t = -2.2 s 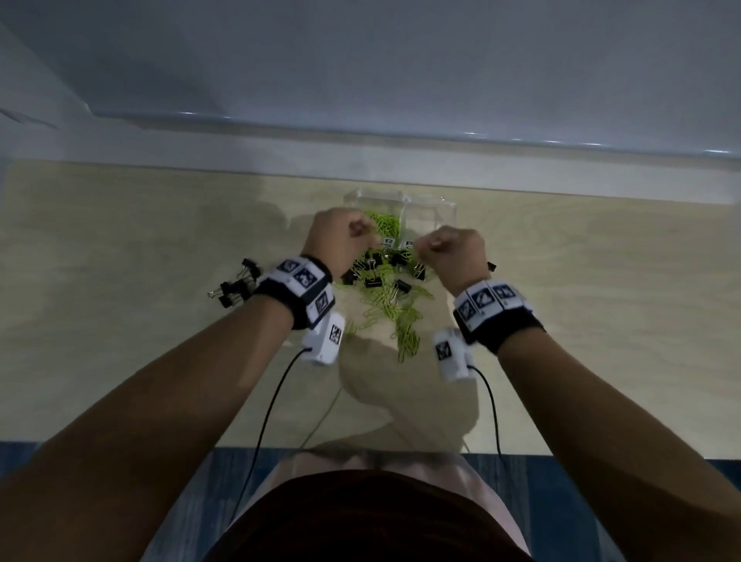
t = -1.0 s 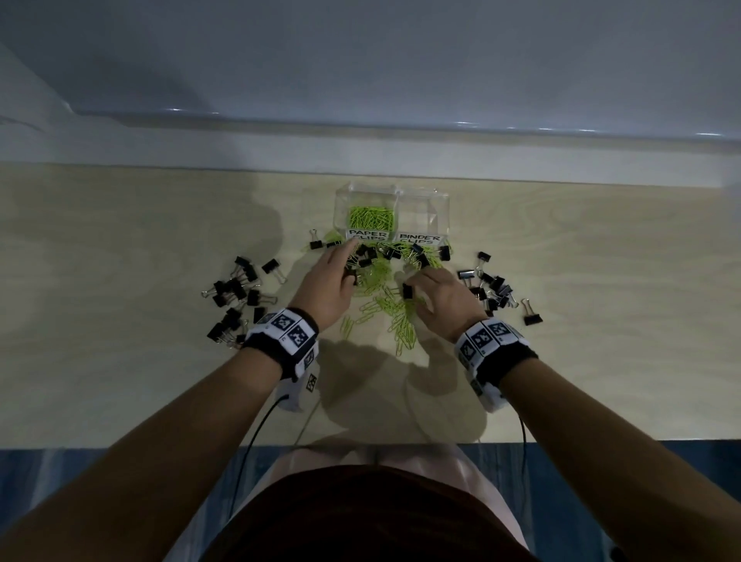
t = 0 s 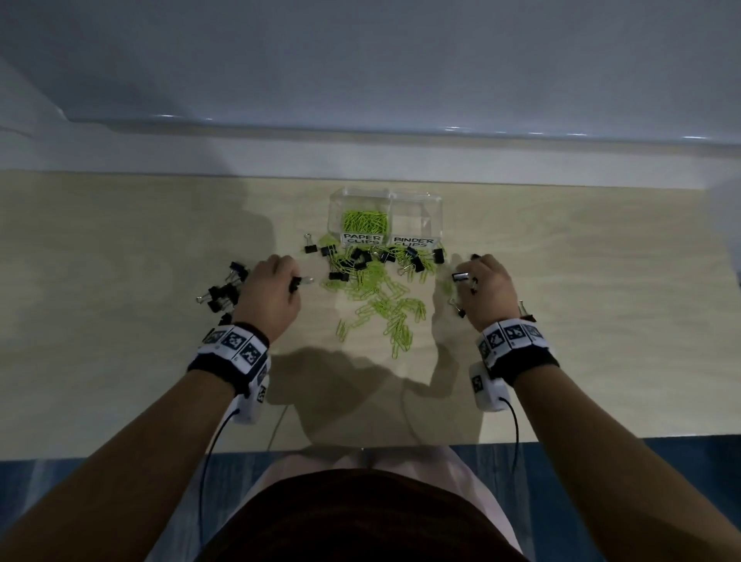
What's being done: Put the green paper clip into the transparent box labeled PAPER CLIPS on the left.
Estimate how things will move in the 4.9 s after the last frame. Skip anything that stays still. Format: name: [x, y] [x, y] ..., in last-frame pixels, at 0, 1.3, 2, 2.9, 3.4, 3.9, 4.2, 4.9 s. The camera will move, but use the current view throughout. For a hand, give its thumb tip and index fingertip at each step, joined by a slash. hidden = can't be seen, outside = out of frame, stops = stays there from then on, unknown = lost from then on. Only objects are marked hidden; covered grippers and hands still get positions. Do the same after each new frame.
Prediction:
black binder clip: [310, 248] [310, 248] [310, 248] [312, 250] [285, 251] [255, 253] stops
left hand: [292, 294]/[293, 281] [295, 288]/[302, 269] [342, 293]/[342, 283] [315, 250]/[316, 245] [263, 260]/[269, 250] [313, 302]/[319, 272] [353, 330]/[332, 293] [361, 300]/[367, 302]
right hand: [467, 280]/[461, 272] [440, 274]/[434, 265] [441, 287]/[445, 285] [428, 273]/[410, 262] [406, 269]/[413, 265] [465, 274]/[455, 273] [450, 297]/[455, 281] [416, 299]/[411, 296]

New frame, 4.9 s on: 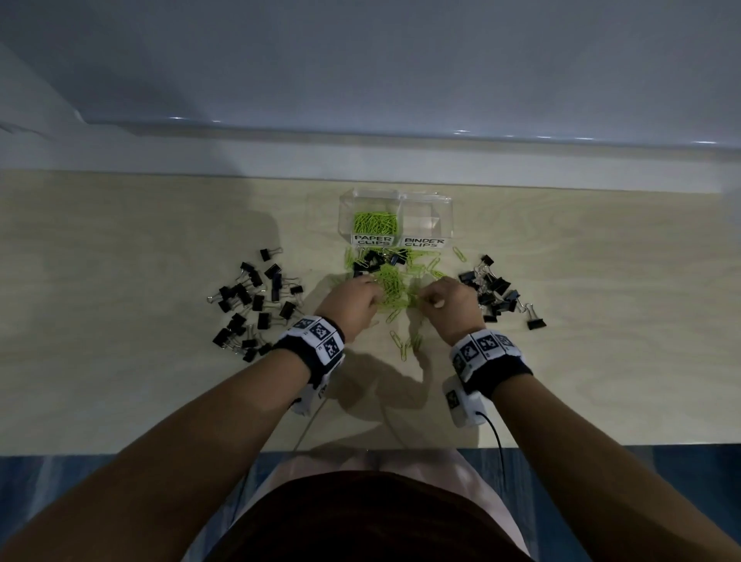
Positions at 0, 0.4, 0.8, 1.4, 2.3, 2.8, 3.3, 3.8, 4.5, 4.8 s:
black binder clip: hidden hidden hidden hidden [409, 267] [417, 272] [504, 289] hidden hidden hidden
black binder clip: hidden hidden hidden hidden hidden [384, 273] [384, 273] [389, 270] [497, 285] hidden
left hand: [371, 302]/[376, 304] [376, 210]/[375, 208] [365, 248]/[366, 247] [353, 284]/[356, 278] [366, 271]/[359, 255] [334, 269]/[335, 252] [365, 293]/[370, 272] [366, 291]/[370, 280] [341, 268]/[355, 253] [360, 275]/[379, 260]
right hand: [426, 301]/[421, 299] [407, 215]/[405, 210] [406, 238]/[398, 243] [405, 276]/[397, 273] [404, 274]/[401, 261] [417, 280]/[420, 260] [488, 288]/[497, 278] [392, 270]/[390, 267] [487, 280]/[486, 276] [471, 273]/[458, 254]

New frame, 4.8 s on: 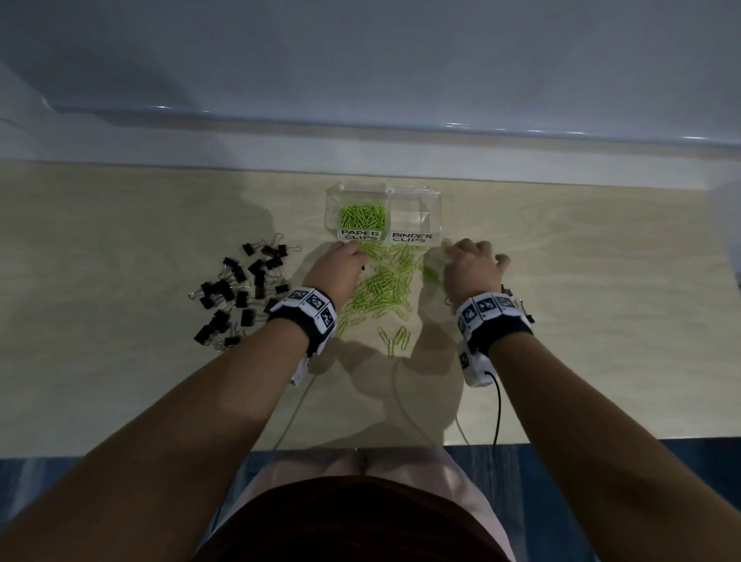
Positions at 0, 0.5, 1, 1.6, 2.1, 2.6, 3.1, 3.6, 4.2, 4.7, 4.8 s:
bunch of green paper clips: hidden hidden hidden hidden hidden hidden [374, 299] [381, 302] [369, 208] hidden hidden
left hand: [347, 270]/[366, 256] [296, 268]/[298, 255] [355, 287]/[365, 267] [356, 295]/[361, 283] [358, 208]/[353, 208] [295, 273]/[304, 253] [355, 331]/[353, 273] [372, 305]/[376, 285] [360, 206]/[359, 201] [352, 282]/[353, 265] [353, 322]/[351, 279]
right hand: [459, 268]/[447, 250] [436, 314]/[431, 291] [413, 282]/[401, 256] [399, 299]/[392, 296] [371, 192]/[366, 190] [375, 283]/[359, 259] [406, 327]/[413, 285] [393, 308]/[382, 293] [386, 203]/[381, 195] [389, 263]/[372, 256] [392, 284]/[366, 254]

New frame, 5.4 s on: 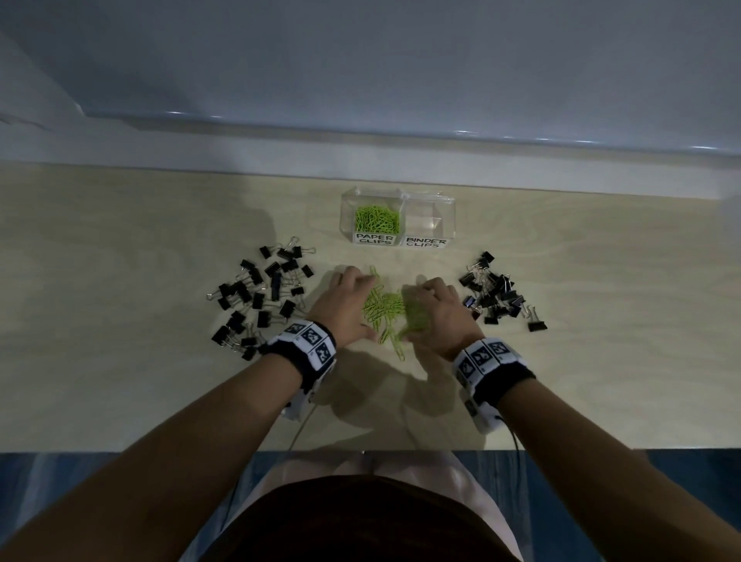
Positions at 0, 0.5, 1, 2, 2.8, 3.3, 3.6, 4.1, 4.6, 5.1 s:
bunch of green paper clips: hidden hidden hidden hidden hidden [379, 319] [397, 321] [394, 311] [379, 218] hidden
left hand: [380, 338]/[376, 279] [372, 290]/[370, 280] [376, 218]/[377, 190] [377, 306]/[375, 301] [374, 239]/[372, 227] [359, 335]/[356, 297] [395, 352]/[386, 298] [382, 317]/[380, 310] [373, 241]/[368, 237] [369, 296]/[374, 269]
right hand: [405, 341]/[407, 289] [412, 297]/[407, 294] [396, 212]/[386, 195] [422, 311]/[418, 307] [413, 251]/[392, 246] [424, 326]/[408, 299] [408, 352]/[417, 302] [419, 317]/[409, 311] [391, 205]/[388, 202] [431, 314]/[427, 294]

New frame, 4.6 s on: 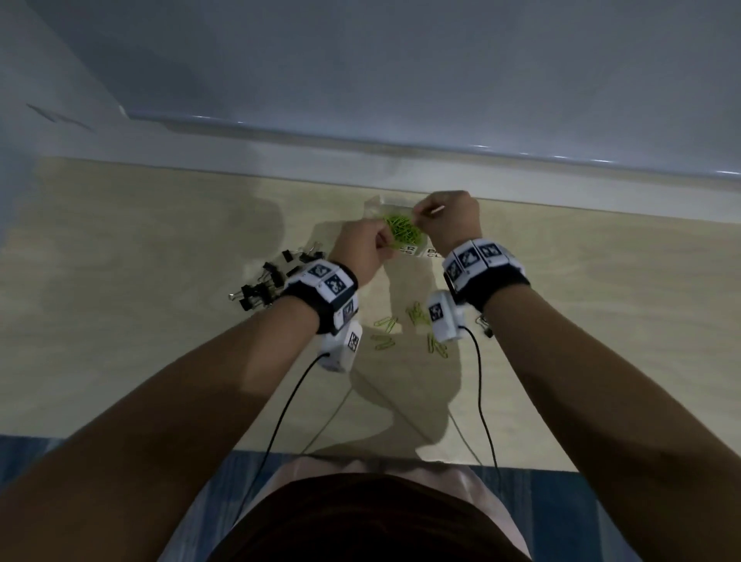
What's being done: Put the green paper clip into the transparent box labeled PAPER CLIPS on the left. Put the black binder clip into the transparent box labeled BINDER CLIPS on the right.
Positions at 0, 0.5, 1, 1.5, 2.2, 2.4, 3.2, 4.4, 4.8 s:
left hand: [396, 251]/[391, 247] [388, 305]/[395, 279] [389, 323]/[392, 314] [371, 329]/[385, 320] [395, 260]/[399, 246] [375, 336]/[378, 318] [414, 339]/[417, 336] [404, 214]/[403, 207] [288, 297]/[265, 266]
right hand: [416, 217]/[412, 213] [449, 326]/[446, 306] [433, 336]/[426, 328] [438, 324]/[430, 323] [427, 298]/[405, 290] [434, 331]/[406, 318] [440, 360]/[432, 355] [429, 353]/[433, 350] [434, 228]/[430, 226]

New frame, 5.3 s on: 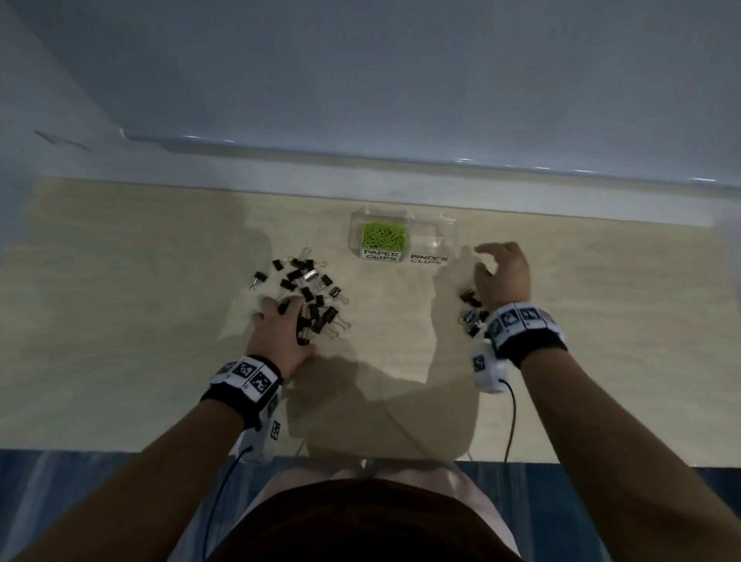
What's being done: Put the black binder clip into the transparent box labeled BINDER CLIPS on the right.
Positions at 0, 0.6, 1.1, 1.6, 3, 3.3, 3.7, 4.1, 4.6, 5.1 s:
black binder clip: hidden hidden hidden hidden [414, 303] [409, 302] [429, 217] hidden hidden hidden
black binder clip: hidden hidden hidden hidden hidden hidden [443, 276] [443, 277] [451, 288] [445, 292]
left hand: [316, 348]/[300, 300] [322, 381]/[306, 329] [341, 369]/[332, 318] [351, 337]/[354, 326] [408, 309]/[413, 296] [407, 309]/[409, 295] [437, 225]/[428, 209] [391, 313]/[408, 306] [382, 317]/[392, 307] [384, 315]/[379, 312]
right hand: [481, 265]/[476, 252] [437, 338]/[451, 314] [418, 347]/[426, 320] [426, 340]/[432, 320] [476, 303]/[472, 299] [474, 291]/[473, 283] [464, 235]/[463, 223] [439, 283]/[435, 271] [446, 294]/[449, 289] [450, 291]/[446, 292]

